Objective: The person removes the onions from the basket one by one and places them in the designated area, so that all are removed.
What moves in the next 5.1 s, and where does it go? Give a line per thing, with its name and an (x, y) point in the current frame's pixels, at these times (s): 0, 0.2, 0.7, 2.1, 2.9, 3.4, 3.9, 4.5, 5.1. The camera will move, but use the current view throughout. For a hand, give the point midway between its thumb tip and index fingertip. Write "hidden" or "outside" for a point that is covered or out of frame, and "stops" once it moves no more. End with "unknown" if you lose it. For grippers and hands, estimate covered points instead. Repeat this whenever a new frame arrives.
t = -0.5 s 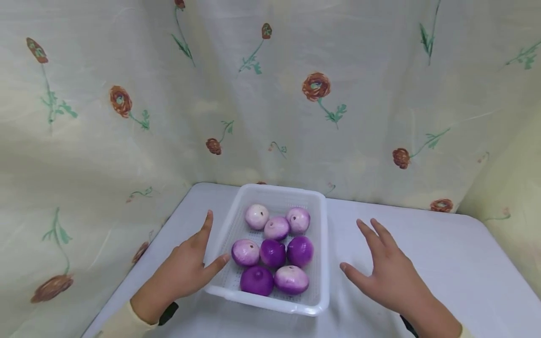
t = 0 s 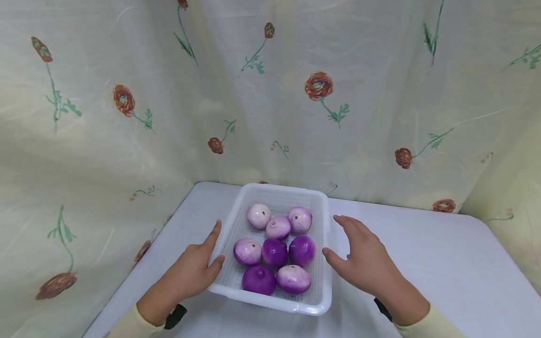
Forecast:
purple and pink onion: (278, 228) (278, 228) (278, 228) (274, 228) (273, 225) (283, 213) (320, 218) (367, 222) (367, 231)
right hand: (332, 228) (328, 226) (300, 231) (282, 227) (284, 224) (289, 209) (323, 217) (368, 220) (364, 225)

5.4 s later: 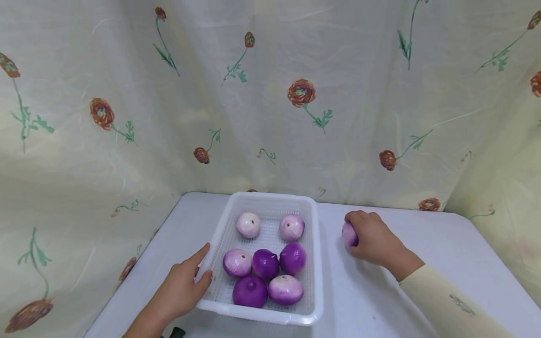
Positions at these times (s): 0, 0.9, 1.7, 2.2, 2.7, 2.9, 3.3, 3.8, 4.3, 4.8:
purple and pink onion: (351, 235) (336, 240) (341, 237) stops
right hand: (349, 228) (335, 236) (342, 220) (356, 221) (342, 220) (329, 216) (279, 220) (263, 248) (273, 264) (272, 259)

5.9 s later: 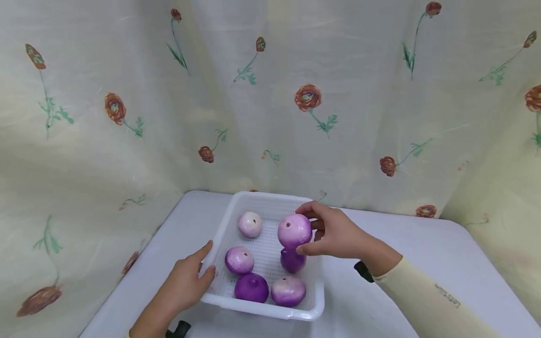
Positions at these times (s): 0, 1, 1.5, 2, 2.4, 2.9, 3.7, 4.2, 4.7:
purple and pink onion: (295, 231) (381, 246) (382, 249) (375, 249) stops
right hand: (301, 227) (382, 242) (382, 244) (375, 243) (374, 243) (374, 243) (375, 243) (383, 236) (377, 227)

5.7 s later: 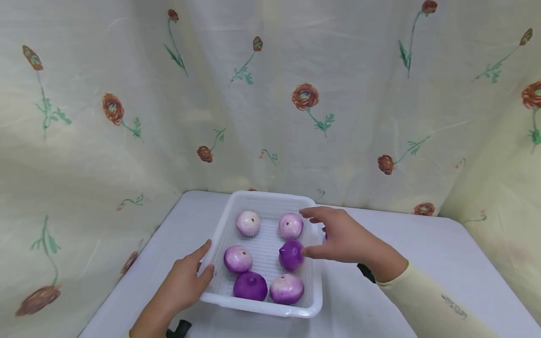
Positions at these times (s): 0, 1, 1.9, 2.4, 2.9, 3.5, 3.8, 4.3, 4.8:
deep purple onion: (292, 254) (288, 256) (281, 248) (292, 227) (334, 225) (341, 254) (339, 261) (337, 265) (337, 265)
right hand: (304, 228) (295, 255) (288, 246) (297, 225) (340, 223) (346, 251) (345, 259) (342, 263) (343, 263)

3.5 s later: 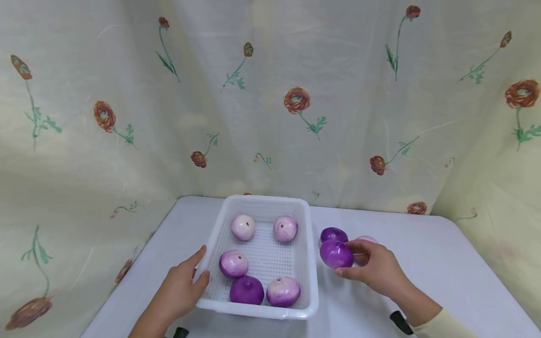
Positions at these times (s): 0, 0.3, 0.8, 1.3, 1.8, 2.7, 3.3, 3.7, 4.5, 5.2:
deep purple onion: (336, 254) (334, 261) stops
right hand: (341, 252) (340, 259) (338, 264) (339, 264) (339, 263) (349, 260) (350, 261) (349, 259) (322, 231) (280, 262)

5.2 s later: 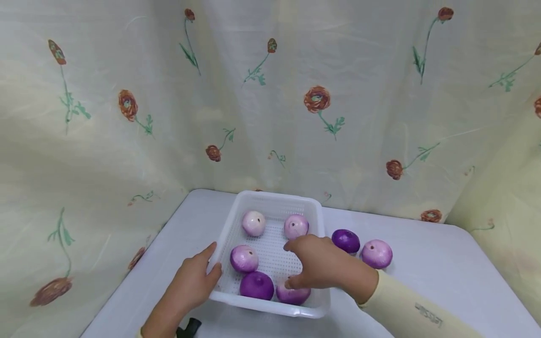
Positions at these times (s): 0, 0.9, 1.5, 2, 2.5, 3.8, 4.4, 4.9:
pale-topped purple onion: (292, 291) (288, 290) (287, 284) (293, 261) (326, 247) (383, 274) (381, 280) (380, 280)
right hand: (292, 260) (299, 285) (297, 282) (300, 261) (329, 242) (384, 267) (381, 272) (381, 273)

